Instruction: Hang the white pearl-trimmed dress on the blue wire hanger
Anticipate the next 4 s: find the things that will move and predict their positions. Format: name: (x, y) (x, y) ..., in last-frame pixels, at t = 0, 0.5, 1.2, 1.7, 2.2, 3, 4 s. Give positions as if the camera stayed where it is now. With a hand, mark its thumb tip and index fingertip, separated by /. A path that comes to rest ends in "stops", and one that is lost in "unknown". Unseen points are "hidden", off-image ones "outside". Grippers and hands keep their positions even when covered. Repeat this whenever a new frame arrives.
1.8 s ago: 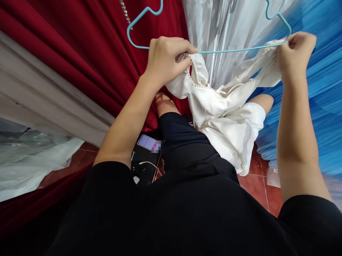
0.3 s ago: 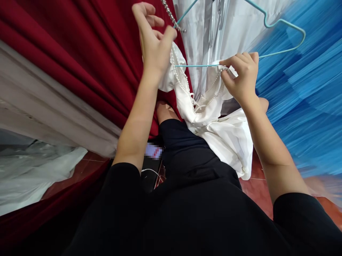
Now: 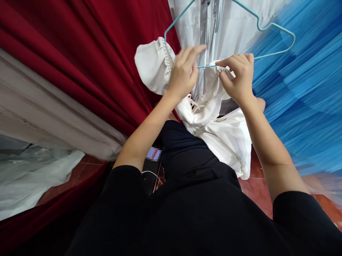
white pearl-trimmed dress: (206, 122) (212, 116) (212, 117) (212, 119) (210, 123) (210, 121) (216, 117)
blue wire hanger: (219, 34) (216, 31) (211, 33) (211, 32) (210, 34) (210, 34) (198, 37)
left hand: (196, 68)/(210, 54) (199, 72)/(207, 75) (194, 73)/(203, 76) (194, 76)/(205, 78) (188, 67)/(198, 57) (171, 88)/(174, 87) (184, 76)/(190, 75)
right hand: (218, 71)/(216, 69) (294, 55)/(291, 45) (292, 20)/(299, 20) (274, 24)/(279, 30) (203, 75)/(202, 63) (205, 74)/(203, 72) (285, 39)/(284, 34)

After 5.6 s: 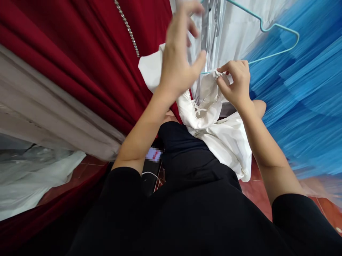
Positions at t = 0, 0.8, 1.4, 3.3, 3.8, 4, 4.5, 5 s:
white pearl-trimmed dress: (206, 127) (212, 118) (207, 122) (213, 123) (209, 132) (206, 133) (200, 125) (205, 126)
blue wire hanger: (220, 37) (206, 35) (212, 39) (195, 44) (206, 42) (215, 42) (211, 38) (219, 40)
left hand: (207, 48)/(203, 24) (197, 79)/(211, 74) (186, 68)/(197, 55) (181, 75)/(191, 71) (192, 86)/(199, 67) (175, 90)/(173, 77) (120, 43)/(124, 48) (202, 63)/(190, 70)
right hand: (220, 77)/(218, 74) (270, 35)/(282, 36) (209, 73)/(204, 64) unknown

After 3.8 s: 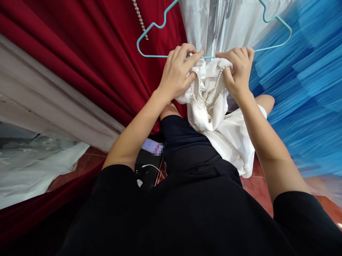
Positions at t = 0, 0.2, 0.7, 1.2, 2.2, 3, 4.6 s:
white pearl-trimmed dress: (214, 128) (211, 129) (204, 120) (210, 122) (218, 118) (214, 119) (218, 116)
blue wire hanger: (216, 25) (227, 25) (223, 19) (232, 22) (216, 18) (219, 26) (208, 29)
left hand: (197, 77)/(207, 55) (180, 82)/(178, 67) (120, 26)/(125, 33) (210, 50)/(197, 58) (204, 64)/(216, 63) (165, 28)/(167, 32) (188, 61)/(195, 54)
right hand: (225, 62)/(218, 55) (225, 64)/(223, 59) (224, 68)/(217, 56) (224, 69)/(220, 58) (253, 13)/outside (214, 73)/(207, 61) (308, 18)/(294, 17)

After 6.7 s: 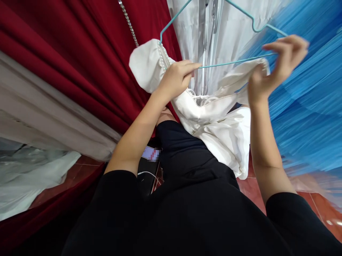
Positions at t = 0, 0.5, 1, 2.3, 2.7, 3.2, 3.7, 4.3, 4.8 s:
white pearl-trimmed dress: (208, 122) (210, 118) (210, 123) (209, 125) (211, 126) (213, 124) (212, 121) (211, 132) (201, 126)
blue wire hanger: (209, 34) (199, 33) (200, 33) (203, 34) (201, 35) (199, 33) (194, 33) (209, 34) (212, 32)
left hand: (195, 73)/(203, 70) (190, 72)/(197, 70) (190, 73)/(198, 71) (178, 93)/(182, 92) (188, 70)/(192, 70) (186, 69)/(190, 68) (184, 67)/(189, 68) (183, 81)/(187, 72) (127, 47)/(128, 53)
right hand: (262, 62)/(262, 52) (281, 41)/(279, 36) unknown

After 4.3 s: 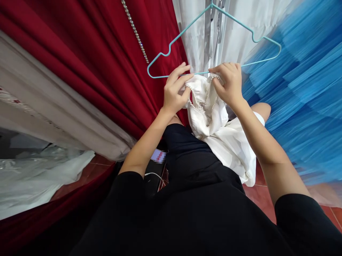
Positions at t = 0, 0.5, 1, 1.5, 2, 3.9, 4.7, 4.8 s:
white pearl-trimmed dress: (215, 135) (205, 129) (211, 131) (216, 121) (213, 127) (219, 128) (217, 130) (217, 130)
blue wire hanger: (214, 44) (216, 42) (216, 44) (208, 44) (210, 43) (207, 44) (214, 42) (210, 42)
left hand: (189, 86)/(193, 78) (140, 59)/(141, 64) (202, 64)/(200, 53) (197, 79)/(203, 78) stops
right hand: (214, 79)/(209, 73) (217, 79)/(212, 74) (219, 80)/(211, 75) (292, 59)/(295, 48) unknown

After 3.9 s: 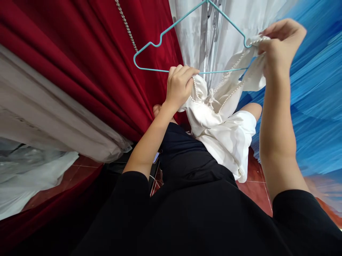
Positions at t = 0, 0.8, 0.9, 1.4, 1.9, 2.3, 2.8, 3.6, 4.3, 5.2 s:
white pearl-trimmed dress: (215, 127) (213, 129) (213, 129) (211, 134) (198, 128) (204, 130) (211, 119) (212, 123) (206, 123) (209, 125)
blue wire hanger: (204, 40) (211, 39) (208, 39) (212, 42) (211, 46) (212, 43) (204, 42) (206, 40) (205, 42) (201, 42)
left hand: (193, 76)/(200, 75) (191, 76)/(200, 73) (193, 76)/(200, 74) (190, 90)/(197, 87) (141, 37)/(138, 39) (203, 65)/(206, 64) (198, 74)/(202, 76) (197, 76)/(204, 76) (181, 70)/(181, 52) (179, 83)/(182, 79)

